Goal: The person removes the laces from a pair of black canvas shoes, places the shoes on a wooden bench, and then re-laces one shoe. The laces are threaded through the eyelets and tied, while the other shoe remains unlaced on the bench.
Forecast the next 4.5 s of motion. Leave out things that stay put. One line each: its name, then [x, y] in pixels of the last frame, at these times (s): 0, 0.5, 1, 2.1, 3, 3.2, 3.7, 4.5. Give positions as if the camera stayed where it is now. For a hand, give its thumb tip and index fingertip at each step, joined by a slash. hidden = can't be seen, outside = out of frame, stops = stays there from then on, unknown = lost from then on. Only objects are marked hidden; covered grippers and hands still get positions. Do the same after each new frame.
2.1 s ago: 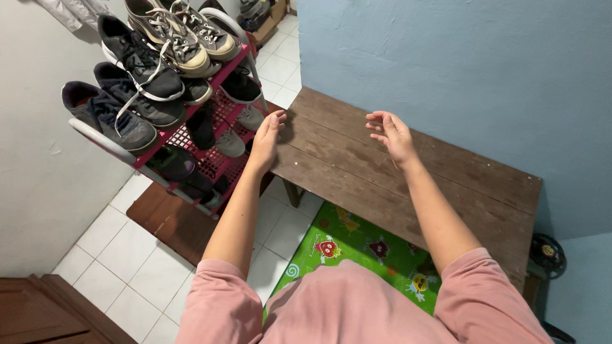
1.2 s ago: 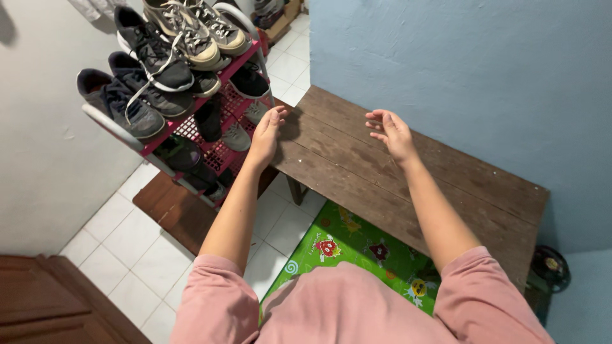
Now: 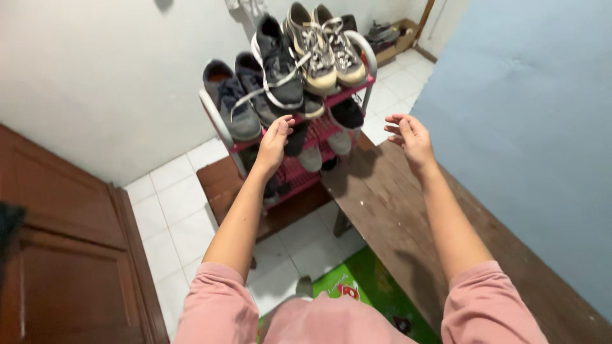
dark canvas sneaker with cream toe cap: [312, 50] [312, 50] [301, 66] [400, 97] [519, 201] [518, 207] [500, 196] [424, 199]
white shoelace: [313, 50] [313, 50] [305, 64] [403, 101] [536, 212] [548, 234] [497, 206] [430, 203]
left hand: [283, 124]/[291, 117] [297, 40]/[296, 32] [295, 31]/[295, 30] [399, 67]/[405, 63] [562, 208]/[577, 195] [566, 208]/[575, 197] [555, 200]/[556, 194] [441, 190]/[442, 185]
right hand: [403, 120]/[392, 117] [341, 49]/[339, 44] [298, 42]/[304, 42] [413, 79]/[419, 76] [609, 222]/[610, 224] outside [550, 215]/[560, 201] [445, 209]/[452, 204]

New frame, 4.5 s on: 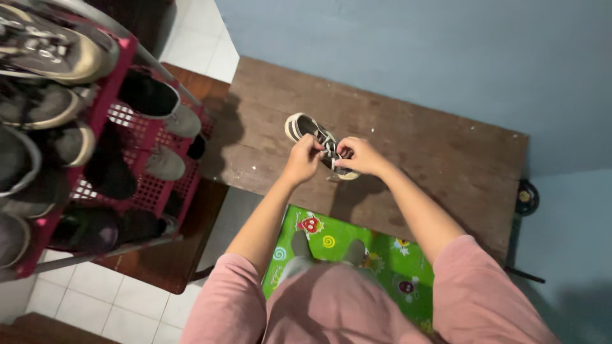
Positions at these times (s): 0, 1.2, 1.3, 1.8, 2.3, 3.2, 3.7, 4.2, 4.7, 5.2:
dark canvas sneaker with cream toe cap: [322, 146] [306, 150] [306, 149] [306, 151] [306, 151] [305, 148] [304, 151] stops
white shoelace: [329, 149] [309, 155] [308, 155] [309, 158] [310, 159] [307, 156] [308, 158] [307, 156] [315, 161] [310, 167]
left hand: [321, 152]/[318, 148] [302, 154]/[299, 145] [305, 152]/[300, 146] [304, 157]/[300, 151] [303, 156]/[298, 155] [302, 164]/[297, 148] [300, 156]/[296, 152] [298, 158]/[291, 147] [302, 162]/[296, 156] [306, 171]/[310, 163]
right hand: [338, 164]/[342, 154] [312, 152]/[310, 142] [310, 151]/[306, 142] [314, 150]/[308, 143] [320, 166]/[319, 155] [315, 166]/[315, 153] [318, 151]/[316, 150] [317, 154]/[320, 149] [328, 164]/[332, 161] [332, 184]/[328, 184]

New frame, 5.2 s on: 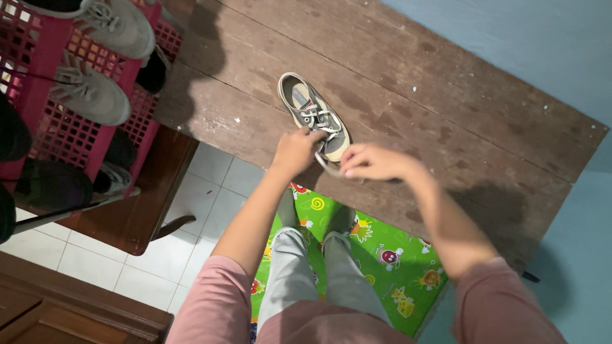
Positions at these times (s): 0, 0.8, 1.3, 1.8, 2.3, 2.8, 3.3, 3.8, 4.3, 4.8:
white shoelace: [324, 143] [330, 133] [325, 134] [334, 129] [324, 128] [340, 125] [338, 128] [313, 121] [319, 124] [324, 127]
left hand: [318, 145]/[325, 134] [321, 151]/[321, 131] [323, 150]/[321, 132] [322, 149]/[320, 131] [315, 147]/[322, 131] [316, 149]/[321, 132] [303, 133]/[305, 115] [289, 113]/[288, 101] [324, 149]/[318, 136] [315, 133]/[313, 136]
right hand: [353, 175]/[347, 174] [353, 122]/[353, 121] [332, 143]/[329, 135] [365, 120]/[368, 120] [332, 147]/[332, 139] [380, 116]/[379, 117] [366, 122]/[368, 115] [325, 143]/[324, 134] [328, 136]/[326, 133] [338, 144]/[348, 131]

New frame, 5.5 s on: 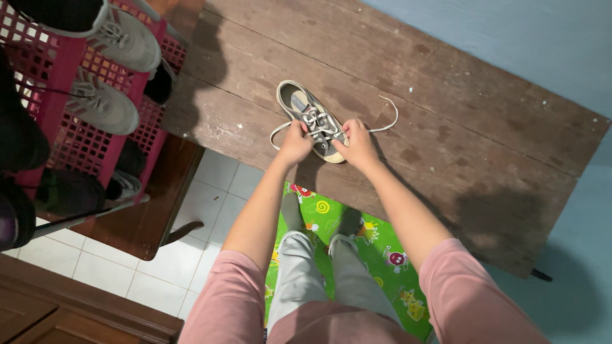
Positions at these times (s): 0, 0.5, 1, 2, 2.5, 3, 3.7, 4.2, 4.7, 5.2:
dark canvas sneaker with cream toe cap: [313, 121] [310, 121] [310, 123] [311, 121] [313, 119] [311, 119] [314, 118] [316, 122] [331, 112] [455, 95]
white shoelace: [318, 129] [311, 128] [307, 130] [300, 132] [298, 129] [305, 125] [305, 127] [316, 129] [341, 116] [506, 65]
left hand: [312, 136]/[305, 128] [292, 130]/[289, 129] [288, 136]/[286, 128] [273, 134]/[267, 124] [261, 118]/[267, 131] [290, 125]/[281, 116] [280, 137]/[276, 133] [308, 137]/[309, 110] [315, 114]/[307, 101] [441, 117]/[412, 103]
right hand: [334, 142]/[345, 129] [332, 142]/[347, 130] [333, 142]/[348, 131] [334, 142]/[351, 131] [335, 139]/[352, 130] [332, 140]/[345, 130] [337, 137]/[336, 126] [326, 139]/[332, 136] [370, 119]/[386, 113] outside

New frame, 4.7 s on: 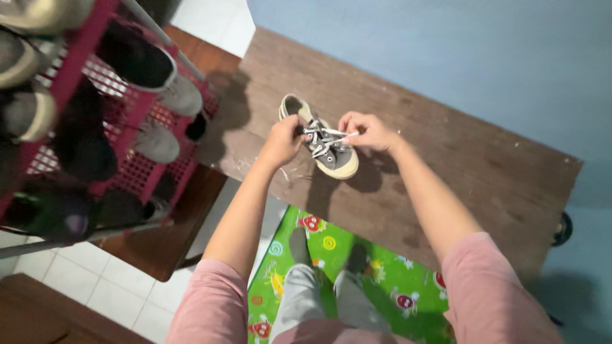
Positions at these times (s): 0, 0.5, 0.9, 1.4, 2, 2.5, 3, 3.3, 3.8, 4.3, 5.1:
dark canvas sneaker with cream toe cap: [319, 137] [358, 80] [376, 125] [361, 133] [327, 159] [315, 170] [335, 176] [336, 182] [339, 180] [340, 184] [302, 162]
white shoelace: [326, 140] [381, 70] [401, 146] [366, 130] [329, 172] [339, 149] [336, 181] [339, 191] [344, 182] [350, 180] [364, 156]
left hand: [308, 136]/[303, 127] [342, 68]/[329, 58] [363, 100]/[350, 90] [327, 122]/[318, 121] [314, 154]/[299, 149] [303, 175]/[278, 166] [327, 183]/[305, 177] [326, 182]/[310, 175] [322, 177]/[317, 173] [326, 179]/[320, 174] [295, 163]/[288, 158]
right hand: [346, 142]/[357, 138] [459, 8]/[461, 24] [461, 155]/[480, 135] [417, 125]/[419, 122] [347, 178]/[346, 168] [403, 147]/[403, 140] [347, 186]/[359, 177] [353, 202]/[358, 194] [355, 186]/[363, 179] [370, 176]/[370, 170] [431, 152]/[437, 145]

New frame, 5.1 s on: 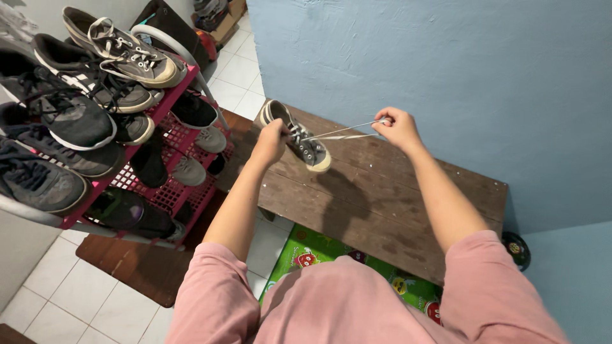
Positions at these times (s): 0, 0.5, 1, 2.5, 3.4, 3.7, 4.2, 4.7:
dark canvas sneaker with cream toe cap: [294, 136] [296, 132] [292, 135] [312, 133] [305, 132] [300, 127] [289, 128] [279, 128]
white shoelace: [335, 134] [337, 128] [311, 142] [320, 140] [327, 134] [323, 133] stops
left hand: [289, 137]/[284, 132] [289, 132]/[283, 126] [289, 132]/[285, 127] [311, 144]/[307, 133] [307, 143]/[304, 134] [304, 139]/[298, 130] [291, 137]/[287, 133] [282, 136]/[277, 129]
right hand: [376, 126]/[378, 122] [377, 113]/[383, 110] [364, 141]/[365, 129] [328, 133]/[332, 132] [354, 124]/[350, 122] [347, 124]/[344, 122] [357, 137]/[356, 132] [371, 131]/[359, 127]

